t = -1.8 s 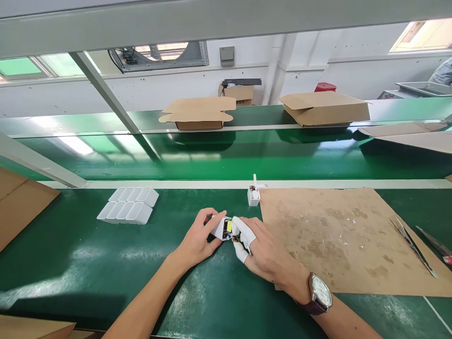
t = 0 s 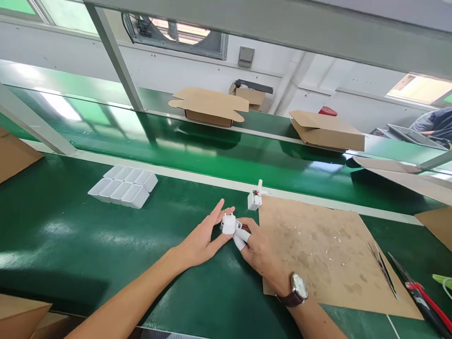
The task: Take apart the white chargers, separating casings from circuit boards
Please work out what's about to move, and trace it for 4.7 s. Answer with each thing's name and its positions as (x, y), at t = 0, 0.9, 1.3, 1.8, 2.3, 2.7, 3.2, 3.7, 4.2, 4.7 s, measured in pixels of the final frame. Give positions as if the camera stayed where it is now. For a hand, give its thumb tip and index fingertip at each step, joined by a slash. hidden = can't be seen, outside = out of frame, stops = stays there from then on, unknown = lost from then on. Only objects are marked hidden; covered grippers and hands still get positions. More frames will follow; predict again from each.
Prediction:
white charger casing: (228, 226) (223, 227) (228, 229) (232, 234) (221, 221) (238, 198) (248, 197) (248, 201) stops
circuit board with white plug cap: (230, 219) (230, 224) (231, 217) (233, 220) (227, 211) (240, 188) (251, 188) stops
white charger casing: (140, 197) (140, 197) (140, 197) (140, 197) (140, 197) (140, 197) (140, 197) (140, 197) (132, 193) (212, 199)
left hand: (228, 234)/(222, 198) (222, 229)/(223, 204) (230, 239)/(223, 202) (232, 241)/(228, 212) (221, 225)/(218, 198) (238, 207)/(231, 183) (256, 205)/(250, 185) (241, 210)/(238, 187) (138, 200)/(139, 194) (213, 206)/(212, 199)
right hand: (241, 235)/(230, 229) (237, 235)/(228, 223) (238, 230)/(232, 221) (236, 228)/(225, 228) (246, 222)/(235, 217) (267, 207)/(265, 196) (259, 211)/(260, 194) (261, 213)/(256, 206) (241, 236)/(228, 236) (232, 232)/(235, 239)

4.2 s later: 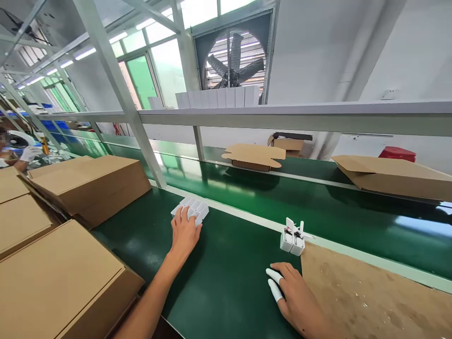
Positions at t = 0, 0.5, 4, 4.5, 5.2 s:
white charger casing: (194, 217) (250, 234) hidden (256, 239) (256, 239)
left hand: (197, 222)/(199, 218) (252, 240)/(251, 233) unknown
right hand: (280, 280)/(266, 276) (270, 274)/(273, 283) unknown

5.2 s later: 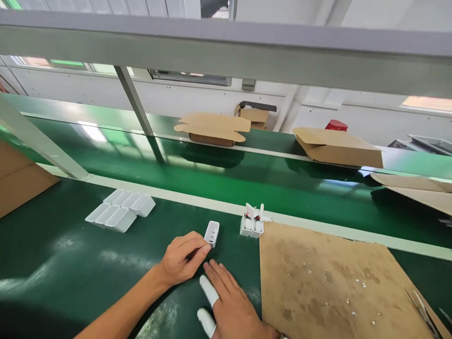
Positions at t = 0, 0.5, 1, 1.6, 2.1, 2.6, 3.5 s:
left hand: (205, 246)/(209, 248) (212, 261)/(221, 261) (211, 269)/(220, 268) (212, 268)/(220, 268) (200, 238)/(210, 239) (209, 240)/(211, 216) (222, 279)/(226, 277)
right hand: (202, 310)/(202, 292) (207, 307)/(203, 287) (202, 312)/(202, 285) (201, 314)/(201, 285) (203, 322)/(201, 282) (201, 322)/(201, 284) (203, 299)/(206, 283)

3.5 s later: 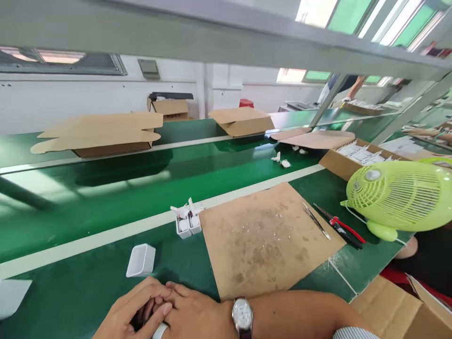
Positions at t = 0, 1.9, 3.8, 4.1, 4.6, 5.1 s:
white charger casing: (141, 261) (141, 261) (144, 260) (144, 260) (147, 260) (152, 254)
circuit board with white plug cap: (284, 163) (284, 163) (228, 180) (241, 202) (240, 234) (240, 234)
circuit board with white plug cap: (302, 151) (302, 151) (302, 151) (302, 151) (302, 151) (255, 164)
left hand: (166, 305)/(172, 297) (169, 301)/(167, 292) (146, 270)/(140, 243) (147, 270)/(144, 244) (148, 270)/(142, 245) (151, 267)/(145, 241)
right hand: (158, 338)/(158, 318) outside/(158, 329) (223, 173)/(227, 172) (238, 188)/(238, 195) (238, 187)/(239, 183) unknown

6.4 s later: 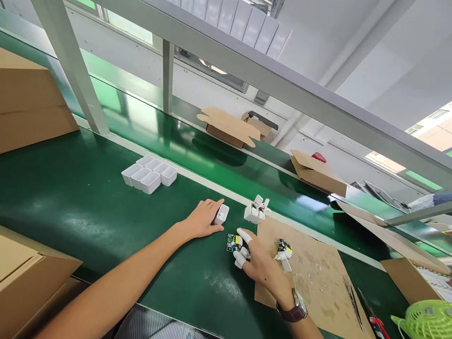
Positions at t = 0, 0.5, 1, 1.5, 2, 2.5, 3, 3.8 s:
white charger casing: (222, 215) (221, 215) (231, 228) (233, 229) (234, 230) (236, 234) (232, 230) (239, 231)
circuit board with white plug cap: (235, 244) (237, 232) (245, 233) (245, 234) (247, 234) (247, 236) (238, 227) (238, 224)
left hand: (221, 227)/(224, 202) (221, 227)/(226, 202) (228, 233)/(241, 215) (231, 232)/(245, 217) (232, 233)/(246, 218) (233, 238)/(246, 221) (234, 232)/(240, 213) (236, 239)/(236, 203)
right hand: (240, 254)/(235, 230) (246, 242)/(243, 225) (250, 246)/(254, 226) (249, 248)/(253, 226) (250, 247)/(256, 224) (247, 246)/(253, 225) (242, 243)/(240, 228) (242, 241)/(239, 227)

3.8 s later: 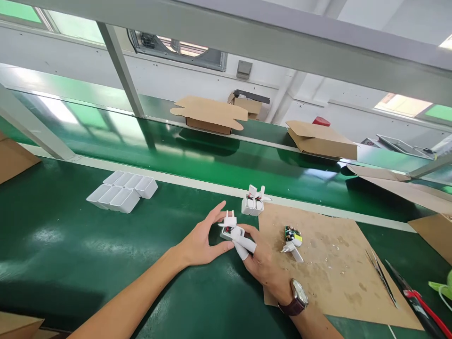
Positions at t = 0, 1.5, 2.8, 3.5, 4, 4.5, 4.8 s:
white charger casing: (232, 233) (236, 239) (239, 204) stops
white charger casing: (148, 187) (148, 187) (148, 187) (216, 215) (219, 222) stops
circuit board with white plug cap: (293, 237) (293, 237) (293, 237) (275, 238) (263, 238) (236, 249) (228, 227)
circuit board with white plug cap: (230, 225) (235, 221) (241, 194) stops
left hand: (230, 242)/(224, 201) (239, 250)/(235, 216) (202, 199)/(202, 184) (212, 216)/(216, 219) (221, 234)/(217, 228) (217, 243)/(221, 209) (217, 241)/(220, 207)
right hand: (239, 242)/(229, 230) (242, 233)/(228, 238) (233, 261)/(228, 263) (274, 236)/(276, 232) (269, 239)/(268, 218) (249, 257)/(238, 236) (241, 238)/(233, 221)

